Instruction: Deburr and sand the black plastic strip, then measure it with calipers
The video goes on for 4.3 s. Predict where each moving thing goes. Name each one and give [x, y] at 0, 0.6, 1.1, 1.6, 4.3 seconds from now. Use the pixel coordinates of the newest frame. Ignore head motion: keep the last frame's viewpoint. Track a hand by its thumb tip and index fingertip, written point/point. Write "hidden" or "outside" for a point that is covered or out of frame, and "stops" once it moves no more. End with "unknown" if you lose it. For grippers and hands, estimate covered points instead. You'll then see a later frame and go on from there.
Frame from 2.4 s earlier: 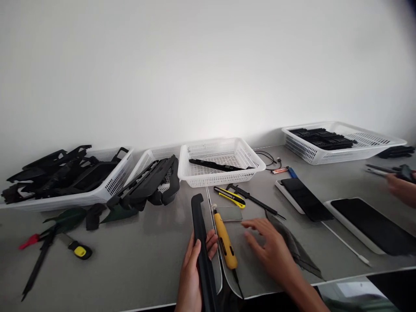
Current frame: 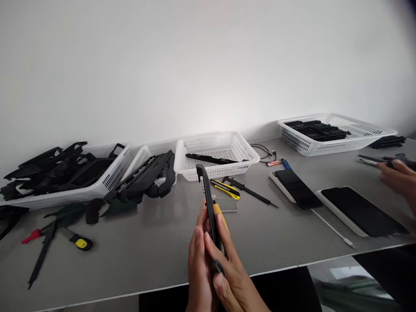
long black plastic strip: [214, 232] [203, 245] [203, 241] [227, 240] [239, 240]
dark gray sandpaper sheet: [218, 263] [264, 215] [271, 214] [252, 228] [234, 201]
left hand: [198, 227]/[207, 211] [200, 218]/[199, 207] [199, 218]/[199, 208] [241, 230]/[226, 208] [239, 252]/[241, 228]
right hand: [212, 278]/[205, 236] [263, 201]/[251, 204] [261, 198]/[260, 211] [250, 208]/[232, 205] [233, 225]/[240, 188]

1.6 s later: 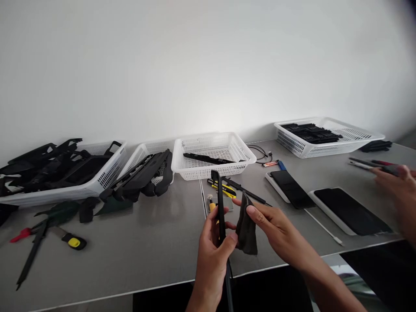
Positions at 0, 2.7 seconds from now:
long black plastic strip: [223, 238] [235, 239]
dark gray sandpaper sheet: [247, 227] [231, 200]
left hand: [237, 228]/[223, 207] [235, 250]/[236, 227]
right hand: [245, 207]/[229, 204] [229, 223]/[237, 188]

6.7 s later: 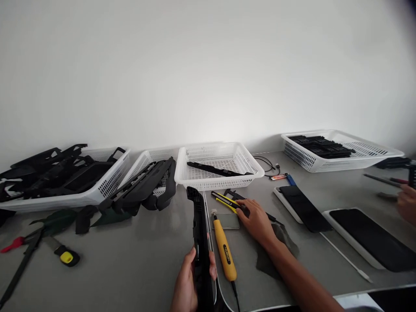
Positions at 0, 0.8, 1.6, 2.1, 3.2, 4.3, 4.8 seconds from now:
long black plastic strip: [202, 251] [212, 258] [220, 251] [214, 249] [200, 245] [198, 251] [198, 251]
black calipers: [244, 203] [249, 204] [250, 242] [234, 284] [294, 263] [301, 292] [295, 289]
left hand: [197, 246]/[210, 241] [210, 265]/[216, 248] [219, 258]/[215, 234] [229, 263]/[218, 229] [175, 247]/[176, 226] [177, 253]/[178, 231] [176, 254]/[178, 231]
right hand: [238, 209]/[235, 204] [250, 205]/[250, 204] [258, 226]/[254, 216] [240, 244]/[248, 251] [289, 250]/[295, 244] [284, 261]/[297, 257] [286, 261]/[296, 255]

